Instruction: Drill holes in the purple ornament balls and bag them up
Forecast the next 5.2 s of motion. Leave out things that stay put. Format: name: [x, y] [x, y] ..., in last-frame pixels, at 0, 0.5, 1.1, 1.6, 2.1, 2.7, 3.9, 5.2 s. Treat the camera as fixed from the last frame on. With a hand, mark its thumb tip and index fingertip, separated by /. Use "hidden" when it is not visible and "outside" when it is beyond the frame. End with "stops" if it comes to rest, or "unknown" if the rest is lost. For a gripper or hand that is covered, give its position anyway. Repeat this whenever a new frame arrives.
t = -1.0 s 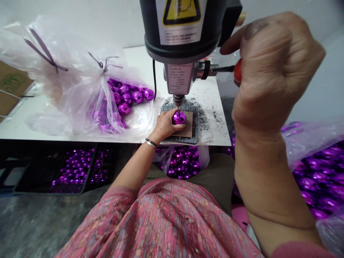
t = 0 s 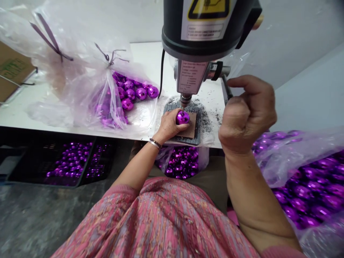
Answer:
drill press lever with red knob: [229, 93] [236, 86] [253, 59] [252, 63] [250, 68] [250, 68] [241, 79] [224, 98]
purple ornament ball: [183, 118] [183, 119] [185, 146] hidden hidden hidden hidden hidden
purple ornament ball: [127, 105] [127, 105] [127, 105] [123, 103] [144, 105] [174, 117] [183, 118] [182, 118]
left hand: [186, 125]/[183, 113] [187, 126]/[183, 114] [188, 156]/[188, 132] [128, 105]/[127, 99] [148, 112]/[143, 97] [178, 119]/[172, 111] [186, 126]/[184, 114] [187, 125]/[184, 116]
right hand: [235, 100]/[226, 83] [272, 73]/[234, 64] outside/[247, 18] unknown

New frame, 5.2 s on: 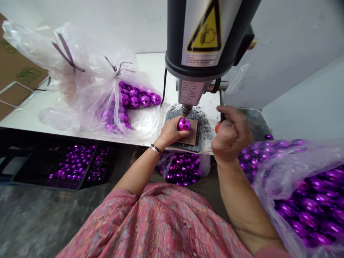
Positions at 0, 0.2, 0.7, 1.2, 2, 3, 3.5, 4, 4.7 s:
drill press lever with red knob: [222, 111] [240, 90] [245, 82] [242, 87] [243, 88] hidden hidden [241, 83] [229, 105]
purple ornament ball: [184, 125] [184, 126] [196, 157] hidden hidden hidden hidden hidden hidden
purple ornament ball: hidden hidden hidden hidden [167, 126] [180, 124] [182, 126] stops
left hand: [189, 132]/[185, 123] [188, 133]/[185, 121] [170, 135]/[166, 120] [127, 106]/[122, 91] [171, 131]/[168, 118] [178, 131]/[182, 117] [186, 131]/[185, 117] [187, 132]/[184, 119] [188, 131]/[185, 121]
right hand: [227, 122]/[215, 106] [273, 72]/[235, 67] [276, 40]/[236, 46] [275, 64]/[232, 67] [279, 55]/[231, 77] unknown

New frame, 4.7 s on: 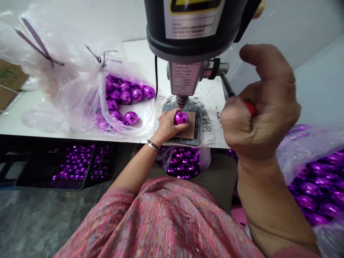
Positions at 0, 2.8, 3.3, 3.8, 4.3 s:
drill press lever with red knob: [230, 92] [253, 58] [252, 62] [255, 65] [244, 72]
purple ornament ball: [131, 118] hidden [184, 117] stops

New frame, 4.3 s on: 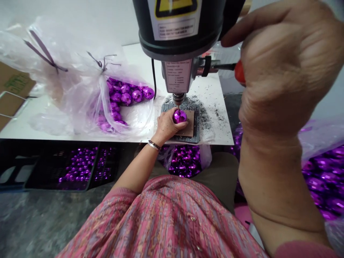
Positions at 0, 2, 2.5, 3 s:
drill press lever with red knob: [231, 67] hidden [237, 46] [236, 48]
purple ornament ball: [180, 117] [184, 142] hidden hidden
purple ornament ball: [137, 95] [137, 95] [136, 94] [142, 102]
left hand: [184, 123]/[179, 110] [191, 155]/[188, 132] [137, 96]/[135, 87] [147, 108]/[139, 94]

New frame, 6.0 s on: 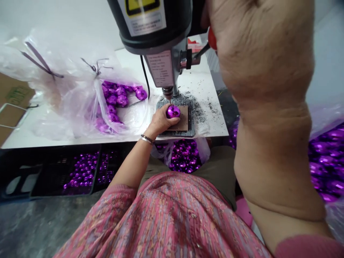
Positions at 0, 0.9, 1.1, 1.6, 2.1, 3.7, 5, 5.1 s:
drill press lever with red knob: hidden [200, 76] [200, 79] [199, 76] [210, 48] [206, 50] [201, 55] [197, 61]
purple ornament ball: [173, 113] [174, 113] [175, 113] [176, 114] [177, 132] hidden hidden hidden
purple ornament ball: hidden hidden hidden hidden hidden [159, 117] [174, 113] [174, 114]
left hand: [177, 119]/[175, 107] [179, 119]/[175, 109] [179, 119]/[175, 109] [179, 119]/[174, 108] [182, 141]/[179, 122] [162, 122]/[159, 109] [178, 120]/[175, 108] [179, 121]/[175, 108]

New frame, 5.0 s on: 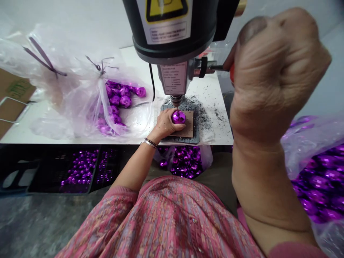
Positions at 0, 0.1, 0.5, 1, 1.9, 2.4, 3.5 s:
drill press lever with red knob: [226, 69] [219, 74] [216, 84] [212, 86] [219, 58] [223, 46] hidden
purple ornament ball: [178, 118] [179, 118] [179, 118] [180, 118] [178, 128] [190, 127] hidden
left hand: [183, 125]/[180, 112] [183, 126]/[180, 112] [184, 125]/[178, 111] [185, 125]/[179, 112] [182, 137]/[177, 119] [178, 133]/[179, 124] [177, 169]/[173, 151]
right hand: [267, 21]/[249, 71] [244, 55]/[227, 85] [222, 92]/[212, 91] [221, 101]/[208, 98] unknown

